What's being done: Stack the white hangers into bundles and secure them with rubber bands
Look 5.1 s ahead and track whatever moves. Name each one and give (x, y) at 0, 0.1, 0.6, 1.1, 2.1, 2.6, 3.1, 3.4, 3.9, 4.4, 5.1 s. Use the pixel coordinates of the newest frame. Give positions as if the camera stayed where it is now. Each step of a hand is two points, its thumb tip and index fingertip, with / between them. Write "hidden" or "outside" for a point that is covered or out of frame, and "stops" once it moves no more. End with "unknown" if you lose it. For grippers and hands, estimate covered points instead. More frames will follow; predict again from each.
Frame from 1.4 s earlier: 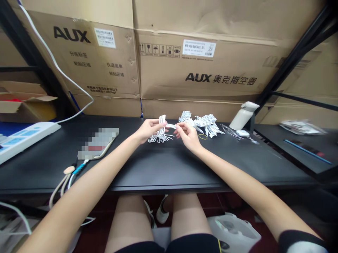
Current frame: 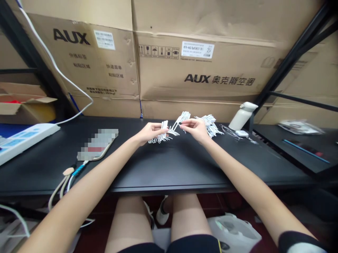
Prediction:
small white hanger: (177, 124) (175, 125) (172, 127) (171, 129) hidden hidden hidden hidden hidden hidden hidden
left hand: (169, 130)/(170, 129) (170, 131)/(171, 129) (172, 134)/(174, 130) (172, 132)/(174, 131) (172, 132)/(173, 132) (172, 133)/(173, 134) (173, 135)/(173, 137) (172, 134)/(174, 136) (172, 134)/(173, 135) (172, 137)/(174, 135) (170, 127)/(173, 129)
right hand: (180, 127)/(181, 124) (178, 130)/(179, 127) (177, 131)/(177, 128) (176, 132)/(177, 128) (174, 132)/(174, 135) (174, 135)/(172, 138) (173, 137)/(171, 140) (173, 135)/(173, 141) (172, 135)/(174, 142) (172, 136)/(173, 143) (173, 133)/(173, 141)

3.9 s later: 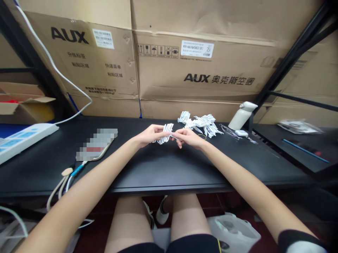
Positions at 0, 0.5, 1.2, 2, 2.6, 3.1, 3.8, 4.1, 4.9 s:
bundle of small white hangers: (167, 133) (167, 133) (168, 131) (167, 134) (167, 134) (167, 133) (165, 137) (165, 137) (157, 124)
left hand: (172, 134)/(173, 135) (172, 137)/(174, 135) (169, 127)/(172, 129) (170, 129)/(171, 128) (170, 127)/(172, 127) (169, 123)/(173, 131) (172, 136)/(174, 136) (172, 138)/(173, 136) (163, 121)/(163, 121)

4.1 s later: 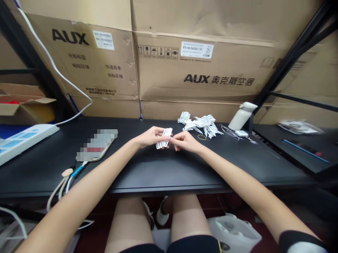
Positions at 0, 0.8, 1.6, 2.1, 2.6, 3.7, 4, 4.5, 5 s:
bundle of small white hangers: (165, 138) (157, 125) (158, 126) (160, 127) (162, 131) (160, 128) (163, 130) (164, 130) (166, 135)
small white hanger: hidden (164, 138) (171, 137) (177, 131) (174, 127) (171, 129) (170, 129) hidden hidden
left hand: (172, 139)/(174, 137) (163, 122)/(163, 121) (164, 122)/(163, 123) (166, 125)/(166, 126) (168, 130)/(170, 129) (167, 127)/(166, 128) (169, 129)/(169, 130) (169, 130)/(170, 129) (171, 134)/(173, 134)
right hand: (170, 140)/(171, 148) (171, 136)/(171, 136) (178, 140)/(176, 141) (185, 134)/(185, 137) (182, 131)/(184, 133) (180, 133)/(180, 135) (177, 133)/(177, 135) (176, 133)/(177, 134) (174, 136)/(174, 138)

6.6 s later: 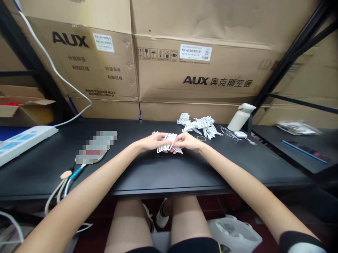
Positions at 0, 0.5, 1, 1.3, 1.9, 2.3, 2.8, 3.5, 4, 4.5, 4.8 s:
bundle of small white hangers: (168, 143) (169, 143) (168, 143) (169, 144) (167, 144) (167, 143) (165, 141) (163, 138) (163, 139) (162, 139) (155, 132)
left hand: (174, 143)/(178, 143) (174, 143)/(177, 143) (175, 143)/(174, 146) (177, 137)/(177, 142) (174, 134)/(173, 142) (177, 137)/(175, 141) (174, 136)/(173, 140) (170, 131)/(170, 134) (171, 129)/(171, 135) (171, 132)/(169, 137) (163, 123)/(162, 130)
right hand: (172, 146)/(170, 149) (172, 147)/(171, 148) (172, 147)/(171, 148) (173, 148)/(170, 150) (170, 148)/(170, 151) (168, 148)/(167, 148) (166, 146)/(165, 147) (166, 142)/(167, 149) (166, 143)/(167, 151) (166, 144)/(166, 151) (174, 128)/(172, 137)

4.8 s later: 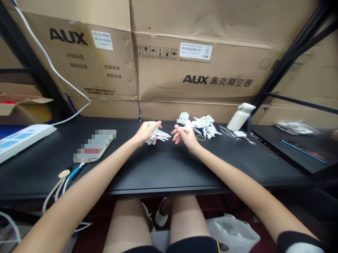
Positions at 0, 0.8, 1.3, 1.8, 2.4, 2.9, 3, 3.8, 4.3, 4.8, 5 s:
bundle of small white hangers: (155, 131) (151, 129) (153, 129) (155, 132) (155, 132) (156, 133) (157, 133) (160, 136) (161, 137) stops
small white hanger: hidden (160, 137) (160, 137) (163, 139) (177, 135) (174, 127) (172, 128) (164, 135) hidden hidden hidden
left hand: (162, 123)/(161, 129) (154, 119)/(155, 125) (155, 119)/(156, 126) (161, 124)/(161, 130) (162, 124)/(161, 130) (164, 124)/(163, 131) (164, 125)/(163, 131) (168, 128)/(167, 132) (170, 128)/(169, 133) (173, 132)/(171, 134) (172, 133)/(170, 135)
right hand: (174, 128)/(171, 137) (167, 149)/(167, 140) (169, 145)/(166, 143) (173, 141)/(171, 142) (188, 139)/(185, 140) (179, 136)/(180, 136) (178, 138)/(179, 137) (173, 142)/(172, 141) (168, 140)/(168, 144) (167, 141)/(166, 146) (166, 141)/(164, 146)

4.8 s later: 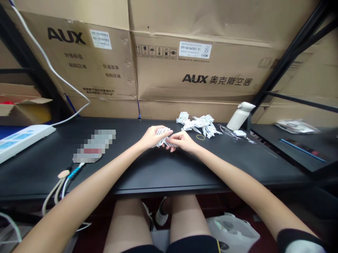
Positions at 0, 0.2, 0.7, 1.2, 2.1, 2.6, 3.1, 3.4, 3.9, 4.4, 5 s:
bundle of small white hangers: (163, 137) (162, 137) (163, 137) (158, 132) (152, 130) (155, 132) (157, 133) stops
small white hanger: hidden hidden hidden hidden hidden (175, 127) (169, 127) (165, 131) (167, 129) (164, 133) (164, 134)
left hand: (173, 132)/(171, 134) (172, 132)/(170, 135) (171, 131)/(169, 134) (166, 125)/(165, 129) (159, 120)/(159, 124) (163, 125)/(162, 128) (166, 127)/(164, 131) stops

